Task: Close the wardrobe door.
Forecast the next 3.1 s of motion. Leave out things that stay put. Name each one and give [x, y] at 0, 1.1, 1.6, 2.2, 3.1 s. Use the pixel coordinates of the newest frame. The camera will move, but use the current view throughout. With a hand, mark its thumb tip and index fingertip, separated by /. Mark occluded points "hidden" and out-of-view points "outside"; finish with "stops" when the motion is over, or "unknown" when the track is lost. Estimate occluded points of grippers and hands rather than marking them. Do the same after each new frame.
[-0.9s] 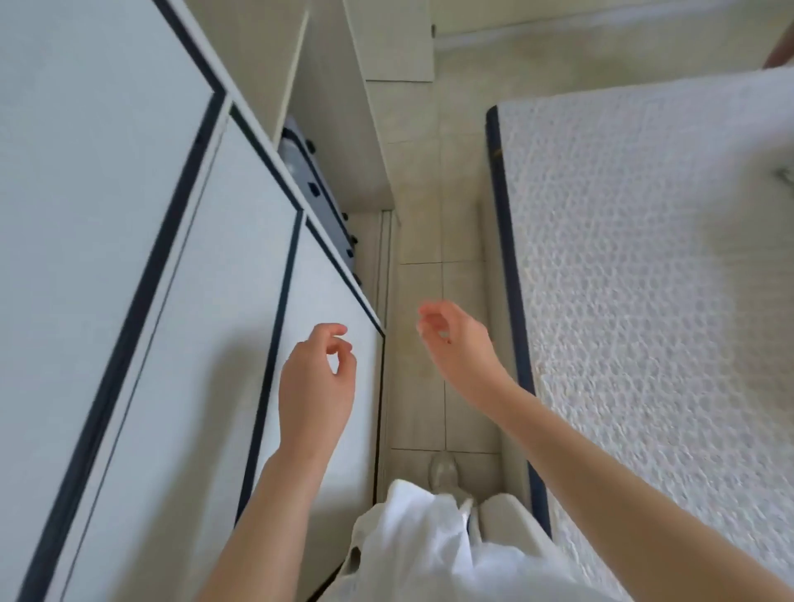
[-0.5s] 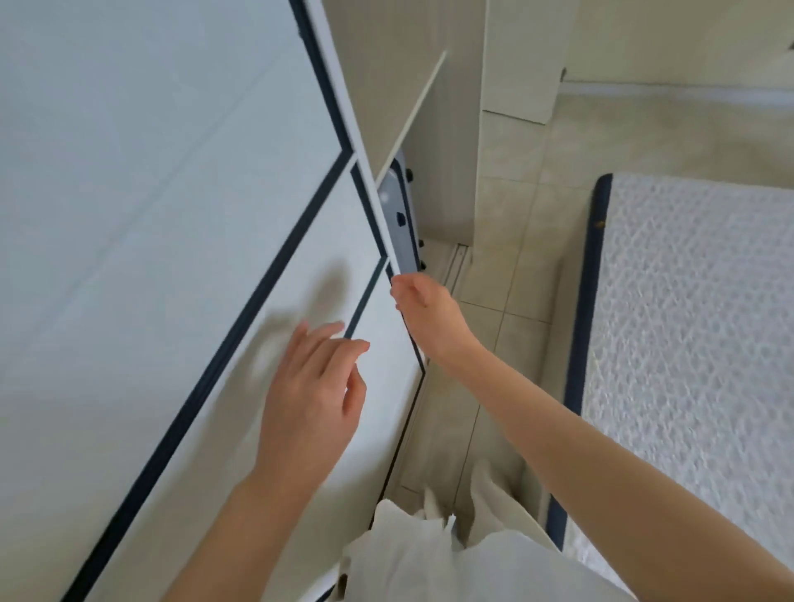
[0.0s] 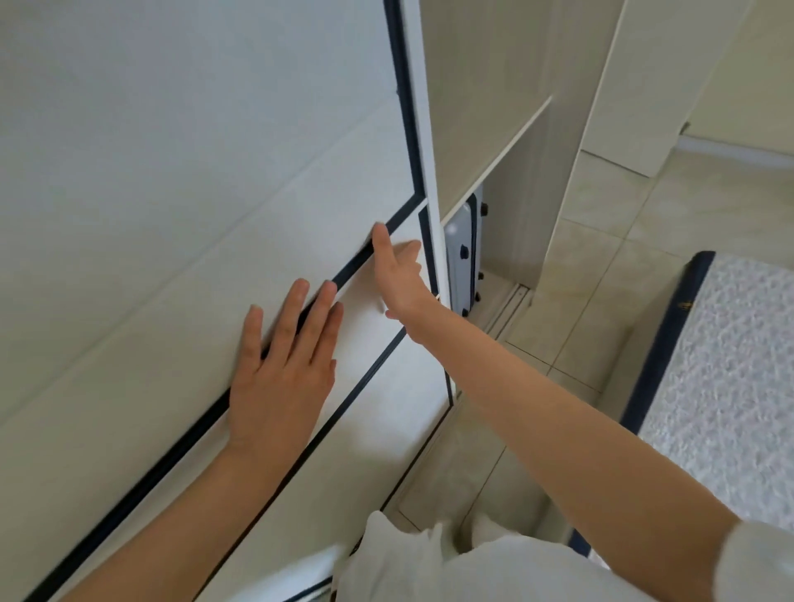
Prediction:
white sliding wardrobe door with black trim: [230, 304] [368, 181] [407, 140] [438, 111] [441, 113]
left hand: [325, 350]/[326, 292] [466, 175]/[485, 128] [521, 114]/[543, 59] [565, 64]/[578, 29] [558, 75]/[565, 48]
right hand: [377, 225]/[416, 240] [513, 90]/[522, 119] [560, 41]/[561, 73] [590, 9]/[589, 43] [595, 0]/[595, 33]

